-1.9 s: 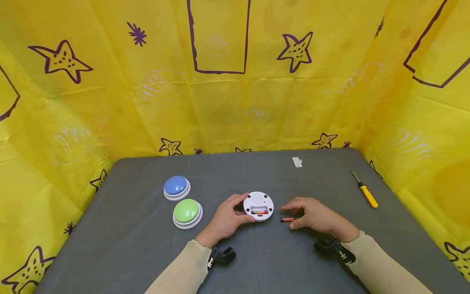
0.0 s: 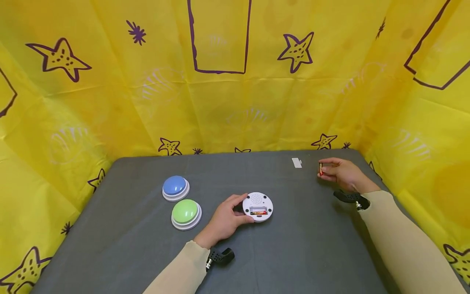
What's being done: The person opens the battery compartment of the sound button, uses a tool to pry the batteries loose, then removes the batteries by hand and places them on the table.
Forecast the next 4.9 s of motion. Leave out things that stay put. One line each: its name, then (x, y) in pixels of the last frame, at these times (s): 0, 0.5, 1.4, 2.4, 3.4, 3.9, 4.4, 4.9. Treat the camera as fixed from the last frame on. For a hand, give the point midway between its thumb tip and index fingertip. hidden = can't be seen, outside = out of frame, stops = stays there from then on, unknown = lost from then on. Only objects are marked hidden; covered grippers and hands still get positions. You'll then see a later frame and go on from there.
right hand: (319, 166) (320, 159) (315, 159) (309, 155) (263, 211) (260, 214) stops

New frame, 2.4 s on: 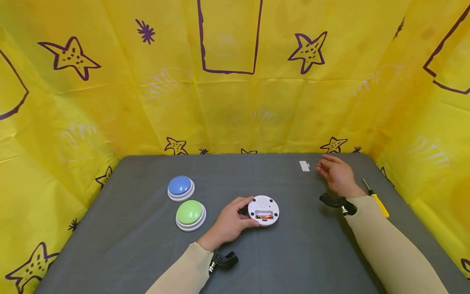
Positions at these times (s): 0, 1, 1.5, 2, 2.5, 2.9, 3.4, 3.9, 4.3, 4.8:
red and black battery: (264, 217) (264, 218) (265, 218) (265, 218) (266, 218) (269, 217) (287, 197) (308, 189) (320, 182) (339, 166)
right hand: (319, 159) (269, 215) (266, 218) (266, 220) (267, 221) (270, 217) (288, 196) (307, 183) (318, 177) (337, 163)

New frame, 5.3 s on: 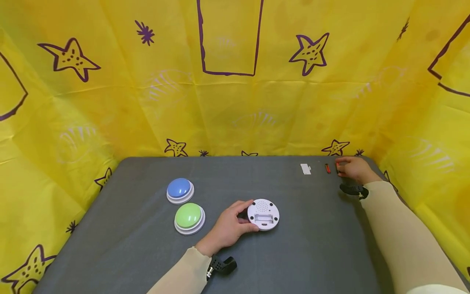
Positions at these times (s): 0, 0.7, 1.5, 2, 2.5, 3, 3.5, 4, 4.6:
white round sound button: (263, 214) (263, 214) (263, 215) (263, 215) (264, 215) (265, 217) (264, 217) (266, 211) (267, 173)
left hand: (254, 215) (255, 216) (254, 216) (255, 216) (255, 216) (256, 217) (256, 217) (257, 210) (258, 174)
right hand: (336, 164) (334, 167) (341, 151) (302, 187) (279, 211) (271, 218) (270, 217) (271, 211) (272, 175)

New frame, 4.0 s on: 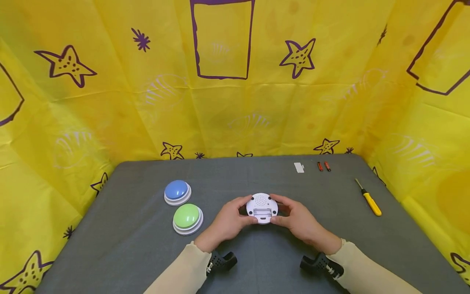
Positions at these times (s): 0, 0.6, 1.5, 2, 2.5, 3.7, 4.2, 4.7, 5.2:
white round sound button: (261, 207) (261, 172) (263, 165) stops
left hand: (253, 207) (253, 173) (254, 163) (253, 164) (251, 161) (178, 218) (175, 219) (177, 222) (179, 222)
right hand: (267, 208) (266, 174) (267, 164) (267, 164) (269, 164) (240, 209) (208, 216) (193, 221) (192, 221)

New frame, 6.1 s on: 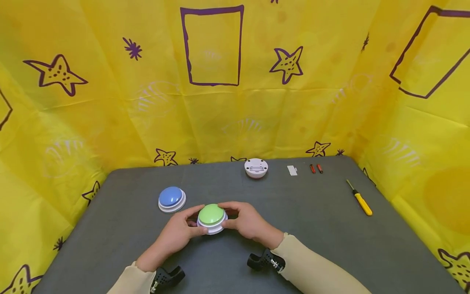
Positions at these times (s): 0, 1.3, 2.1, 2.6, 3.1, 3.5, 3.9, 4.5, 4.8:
green sound button with white base: (211, 218) (260, 198) (262, 201) (259, 202) (259, 205) stops
left hand: (204, 220) (247, 197) (254, 204) (252, 204) (252, 207) stops
right hand: (216, 217) (267, 196) (268, 196) (265, 202) (265, 207) (264, 207) (262, 214) (262, 218) (263, 219)

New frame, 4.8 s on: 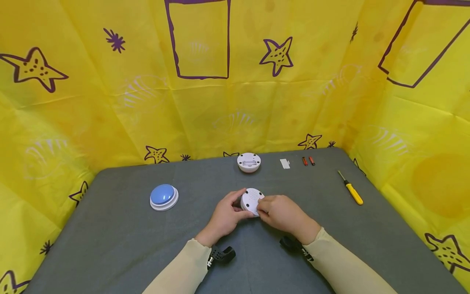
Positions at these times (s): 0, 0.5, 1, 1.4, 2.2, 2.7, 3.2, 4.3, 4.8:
white battery compartment cover: (253, 207) (254, 208) (253, 208) (253, 208) (254, 209) (254, 209) (253, 208) (253, 200) (255, 193)
right hand: (256, 214) (257, 216) (258, 216) (258, 216) (260, 216) (259, 216) (260, 216) (256, 209) (261, 198)

